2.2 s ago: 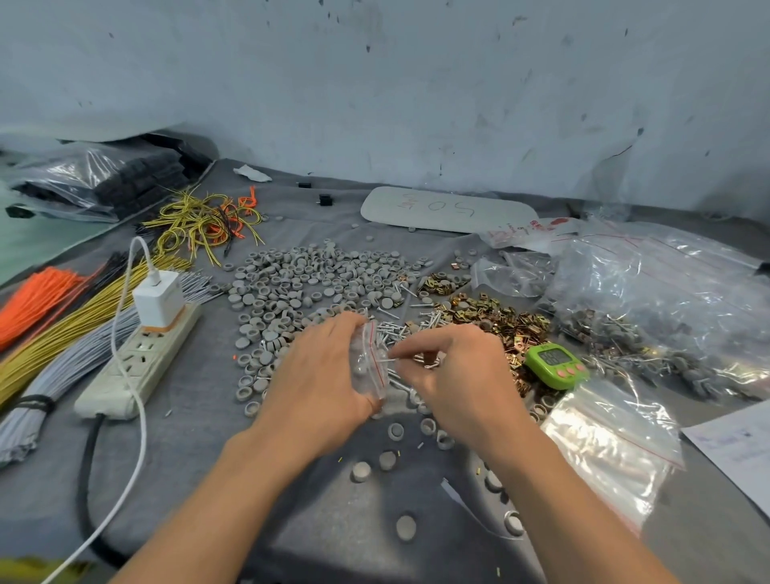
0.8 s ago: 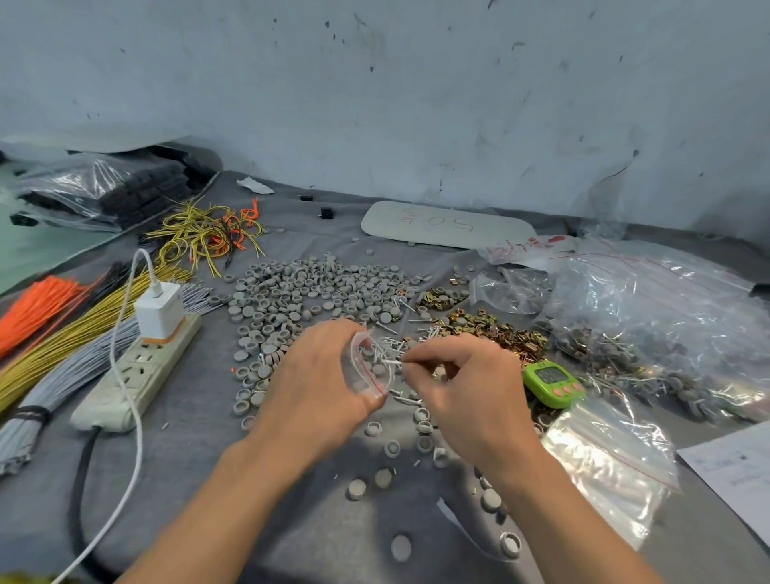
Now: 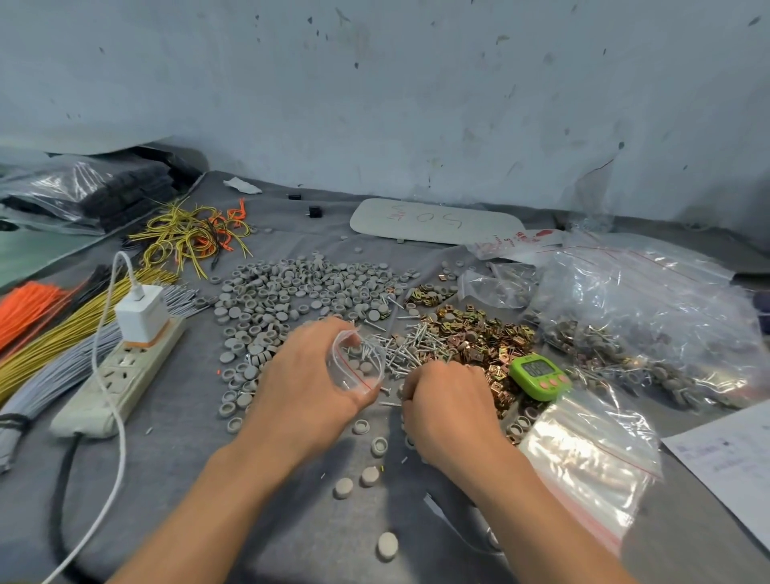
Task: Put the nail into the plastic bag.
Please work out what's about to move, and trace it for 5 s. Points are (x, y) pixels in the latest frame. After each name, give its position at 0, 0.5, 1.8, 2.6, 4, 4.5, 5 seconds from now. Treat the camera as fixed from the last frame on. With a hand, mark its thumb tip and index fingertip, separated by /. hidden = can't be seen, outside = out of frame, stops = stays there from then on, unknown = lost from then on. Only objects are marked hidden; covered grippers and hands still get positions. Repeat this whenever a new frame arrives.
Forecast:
small clear zip bag: (356, 361) (372, 376) (362, 359) (351, 350) (355, 360) (358, 364) (364, 368)
silver nail: (391, 405) (394, 355) hidden hidden hidden hidden hidden
left hand: (380, 383)/(361, 345) (391, 403)/(379, 348) (386, 386)/(364, 337) (386, 374)/(356, 329) (381, 385)/(358, 342) (380, 391)/(358, 343) (384, 391)/(366, 344)
right hand: (412, 401)/(404, 403) (400, 346)/(397, 354) (417, 341)/(406, 333) (429, 388)/(407, 384) (429, 386)/(436, 391) (423, 394)/(430, 401) (444, 401)/(423, 392)

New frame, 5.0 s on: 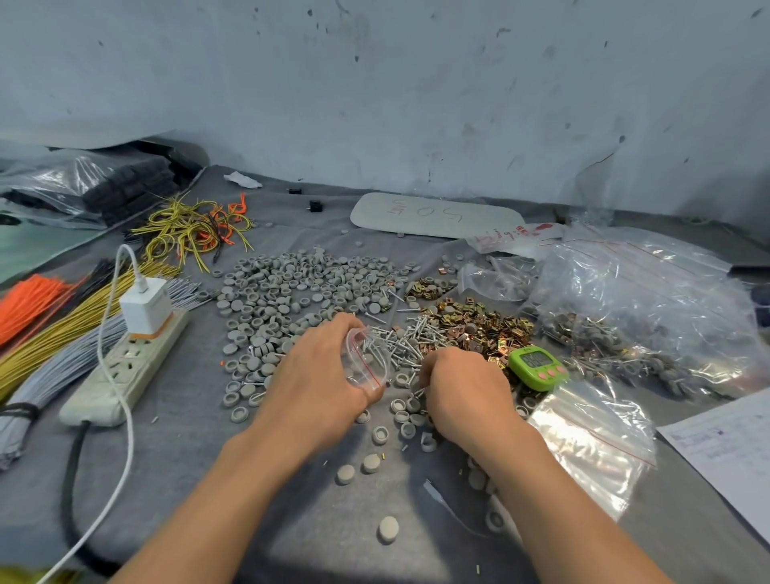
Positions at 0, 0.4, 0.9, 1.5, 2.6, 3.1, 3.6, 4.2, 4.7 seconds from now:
small clear zip bag: (365, 359) (367, 359) (373, 364) (354, 347) (354, 361) (360, 367) (373, 375) (366, 362) (379, 376)
left hand: (384, 381)/(367, 335) (388, 382)/(369, 339) (394, 385)/(376, 353) (384, 371)/(360, 337) (362, 366)/(352, 338) (368, 382)/(361, 348) (379, 382)/(375, 354) (380, 382)/(368, 344) (386, 392)/(384, 355)
right hand: (444, 391)/(423, 382) (433, 341)/(421, 346) (410, 336)/(399, 331) (422, 342)/(415, 349) (406, 409)/(394, 412) (394, 405)/(390, 412) (397, 353)/(402, 356) (406, 392)/(424, 398) (386, 365)/(382, 358)

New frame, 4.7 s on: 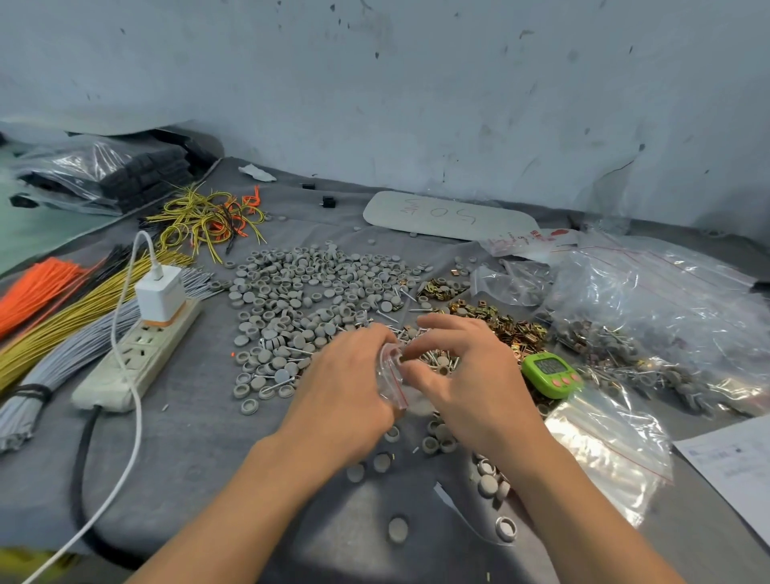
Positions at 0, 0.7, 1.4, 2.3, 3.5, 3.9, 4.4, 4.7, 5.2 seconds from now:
small clear zip bag: (392, 374) (361, 345) (387, 368) (360, 352) (371, 363) (381, 373) (385, 375) (376, 366) (380, 369)
gray plastic cap: (383, 462) (383, 462) (383, 462) (383, 462) (383, 463) (404, 376) hidden hidden hidden
left hand: (398, 391)/(398, 354) (383, 366)/(364, 326) (405, 384)/(394, 346) (376, 365)/(360, 325) (378, 375)/(371, 339) (395, 385)/(385, 348) (391, 391)/(392, 354) (385, 383)/(380, 344) (390, 384)/(383, 343)
right hand: (400, 364)/(396, 357) (383, 441)/(390, 439) (394, 365)/(389, 359) (398, 363)/(387, 367) (379, 464)/(386, 458) (400, 375)/(407, 379) (406, 365)/(403, 368) (431, 366)/(431, 376) (434, 414)/(435, 419)

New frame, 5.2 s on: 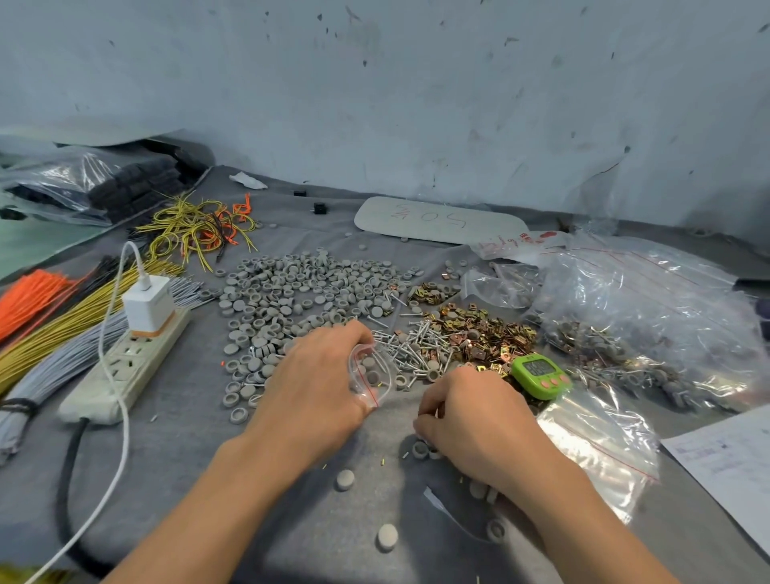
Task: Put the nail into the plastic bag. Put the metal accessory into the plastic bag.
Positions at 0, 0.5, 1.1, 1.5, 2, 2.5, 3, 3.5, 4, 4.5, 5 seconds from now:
small clear zip bag: (369, 374) (379, 383) (378, 395) (380, 407) (377, 406) (370, 407) (377, 373) (362, 344) (424, 374) (454, 383) (498, 410)
brass square clip nut: hidden hidden hidden hidden hidden hidden hidden hidden (469, 412) (490, 392) (486, 366)
left hand: (380, 389)/(372, 348) (388, 392)/(381, 360) (381, 402)/(383, 372) (383, 411)/(386, 377) (372, 412)/(383, 378) (364, 413)/(379, 379) (405, 401)/(389, 363) (391, 359)/(375, 334) (399, 394)/(404, 353) (432, 393)/(429, 347) (485, 384)/(495, 360)
right hand: (424, 418)/(425, 423) (410, 370)/(403, 375) (401, 390)/(375, 393) (386, 417)/(396, 424) (391, 417)/(391, 417) (425, 376)/(409, 381) (384, 359)/(380, 370) (480, 330)/(468, 334) (494, 413)/(477, 414) (508, 369)/(489, 379) (490, 374)/(479, 364)

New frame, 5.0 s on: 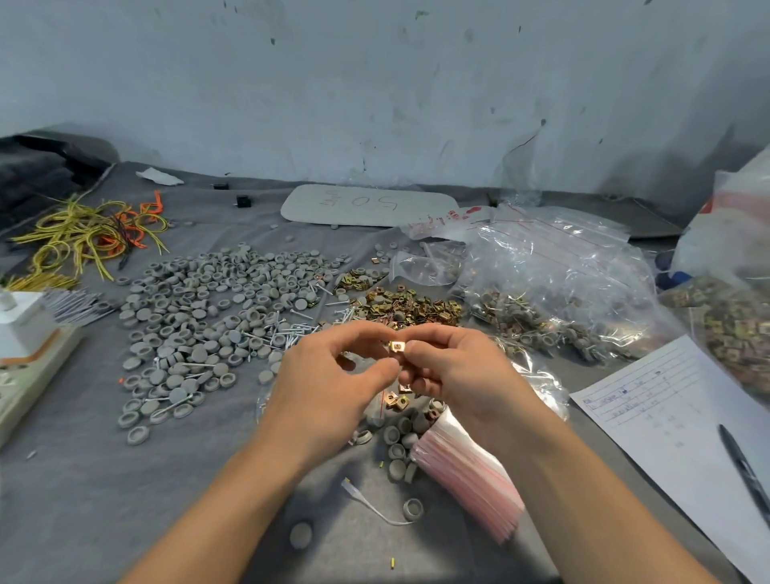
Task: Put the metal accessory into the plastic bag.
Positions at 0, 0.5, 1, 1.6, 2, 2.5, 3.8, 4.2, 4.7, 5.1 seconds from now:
small clear zip bag: (373, 403) (373, 403) (373, 403) (379, 373) (344, 332) (271, 306) (341, 355) (332, 343) (337, 343) (354, 350)
brass square clip nut: hidden hidden hidden hidden hidden (392, 402) (357, 349) hidden hidden hidden
brass square clip nut: hidden hidden hidden hidden hidden hidden hidden hidden (395, 393) (391, 349)
left hand: (395, 365)/(401, 340) (394, 350)/(393, 337) (345, 381)/(389, 322) (382, 398)/(393, 330) (374, 358)/(365, 326) (309, 325)/(292, 282) (358, 382)/(372, 333) (346, 375)/(353, 326) (349, 372)/(356, 321) (372, 378)/(358, 291)
right hand: (405, 354)/(393, 345) (398, 338)/(387, 349) (400, 362)/(397, 345) (404, 368)/(391, 368) (381, 310)/(373, 314) (410, 398)/(395, 401) (361, 353)/(358, 348) (408, 386)/(387, 387) (405, 386)/(402, 391) (396, 355)/(394, 347)

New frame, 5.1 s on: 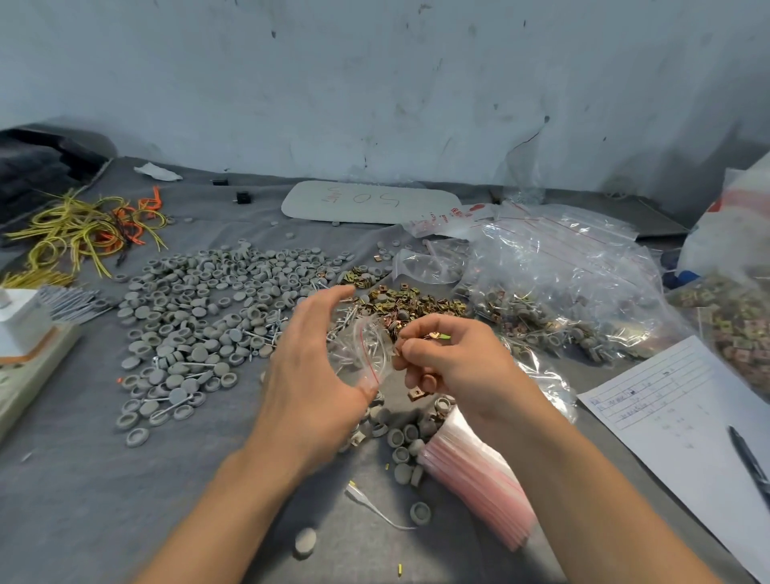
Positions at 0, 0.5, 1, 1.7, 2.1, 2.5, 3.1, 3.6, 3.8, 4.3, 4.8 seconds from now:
small clear zip bag: (362, 352) (366, 422) (366, 422) (366, 422) (366, 422) (366, 422) (366, 422) (348, 393) (324, 355) (232, 295) (333, 353)
brass square clip nut: (397, 349) (396, 346) (387, 356) (388, 358) (391, 351) (386, 352) (399, 375) hidden hidden hidden hidden
left hand: (377, 379)/(363, 290) (408, 374)/(402, 330) (390, 365)/(387, 349) (393, 367)/(392, 344) (390, 358)/(397, 357) (378, 341)/(388, 341) (321, 480)/(397, 370) (369, 417)/(394, 336) (343, 386)/(356, 338) (274, 307)/(246, 264) (333, 370)/(347, 324)
right hand: (402, 355)/(400, 347) (399, 350)/(398, 347) (388, 366)/(377, 370) (390, 344)/(385, 377) (394, 352)/(398, 387) (385, 362)/(375, 376) (401, 375)/(400, 396) (367, 374)/(353, 391) (412, 331)/(399, 340) (413, 387)/(421, 388) (402, 393)/(404, 394)

